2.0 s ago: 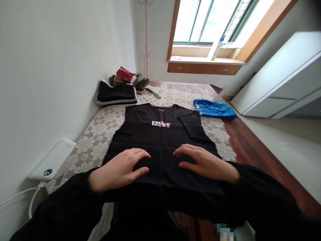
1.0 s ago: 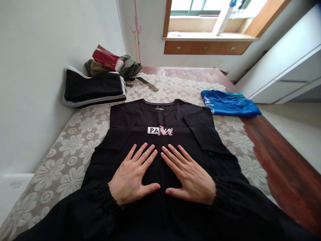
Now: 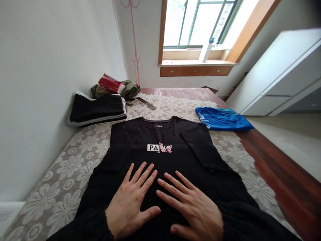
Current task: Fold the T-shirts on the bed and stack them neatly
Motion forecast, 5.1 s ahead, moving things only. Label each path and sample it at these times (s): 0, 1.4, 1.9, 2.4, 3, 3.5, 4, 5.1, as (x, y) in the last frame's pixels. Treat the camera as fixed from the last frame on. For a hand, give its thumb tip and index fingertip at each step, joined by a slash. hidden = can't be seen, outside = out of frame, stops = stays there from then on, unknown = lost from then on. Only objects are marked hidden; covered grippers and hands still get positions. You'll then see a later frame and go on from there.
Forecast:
left hand: (161, 211)/(159, 172) (160, 210)/(159, 172) (159, 209)/(159, 172) (158, 207)/(157, 173) outside/(170, 209) outside/(162, 226) outside outside
right hand: (168, 236)/(154, 192) (166, 185)/(167, 162) (167, 179)/(163, 162) (167, 173)/(168, 152) outside outside outside outside

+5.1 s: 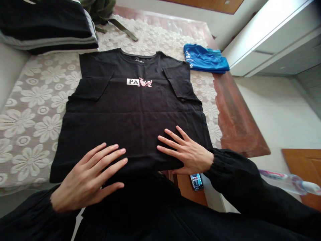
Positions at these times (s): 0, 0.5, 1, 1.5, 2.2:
left hand: (121, 178)/(127, 163) (114, 167)/(128, 146) (95, 167)/(95, 146) (89, 172)/(85, 155) (81, 177)/(68, 176)
right hand: (171, 171)/(156, 148) (179, 164)/(158, 156) (182, 162)/(172, 143) (194, 164)/(190, 151) (193, 164)/(196, 162)

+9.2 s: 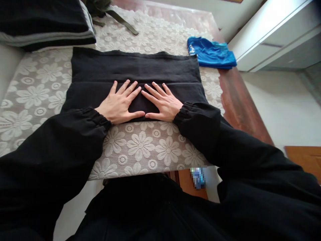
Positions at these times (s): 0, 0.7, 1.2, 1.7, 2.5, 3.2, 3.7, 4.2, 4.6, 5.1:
left hand: (145, 114)/(143, 88) (147, 119)/(145, 91) (146, 116)/(146, 85) (147, 116)/(146, 85) (131, 115)/(130, 88) (117, 89)/(110, 79) (139, 68)/(129, 59) (109, 68)/(98, 58) (107, 69)/(91, 54) (97, 68)/(80, 53)

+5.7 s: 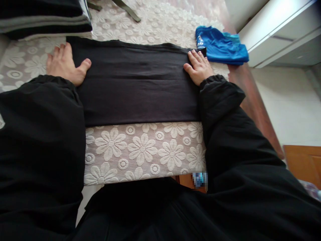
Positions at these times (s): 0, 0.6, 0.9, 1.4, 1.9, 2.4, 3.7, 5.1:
right hand: (185, 65)/(187, 54) (184, 65)/(186, 54) (184, 66)/(186, 54) (184, 66)/(187, 54) (183, 66)/(185, 53) (184, 67)/(187, 54) (181, 69)/(192, 53) (180, 69)/(192, 59)

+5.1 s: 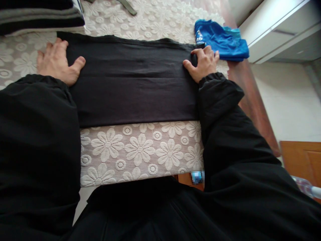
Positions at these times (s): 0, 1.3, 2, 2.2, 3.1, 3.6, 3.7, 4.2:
black T-shirt: (134, 80) (141, 85) (144, 102) (144, 135) (145, 105) (139, 103) stops
left hand: (86, 57)/(67, 41) (56, 131)/(58, 127) outside/(13, 159) outside (45, 79)/(51, 72) (147, 111)/(143, 86) (146, 111)/(142, 85) (144, 110)/(143, 85)
right hand: (179, 66)/(191, 55) (212, 117)/(205, 116) (237, 130)/(235, 128) (279, 134)/(276, 131) (208, 83)/(208, 79) (143, 120)/(141, 87) (144, 119)/(143, 86) (142, 120)/(137, 89)

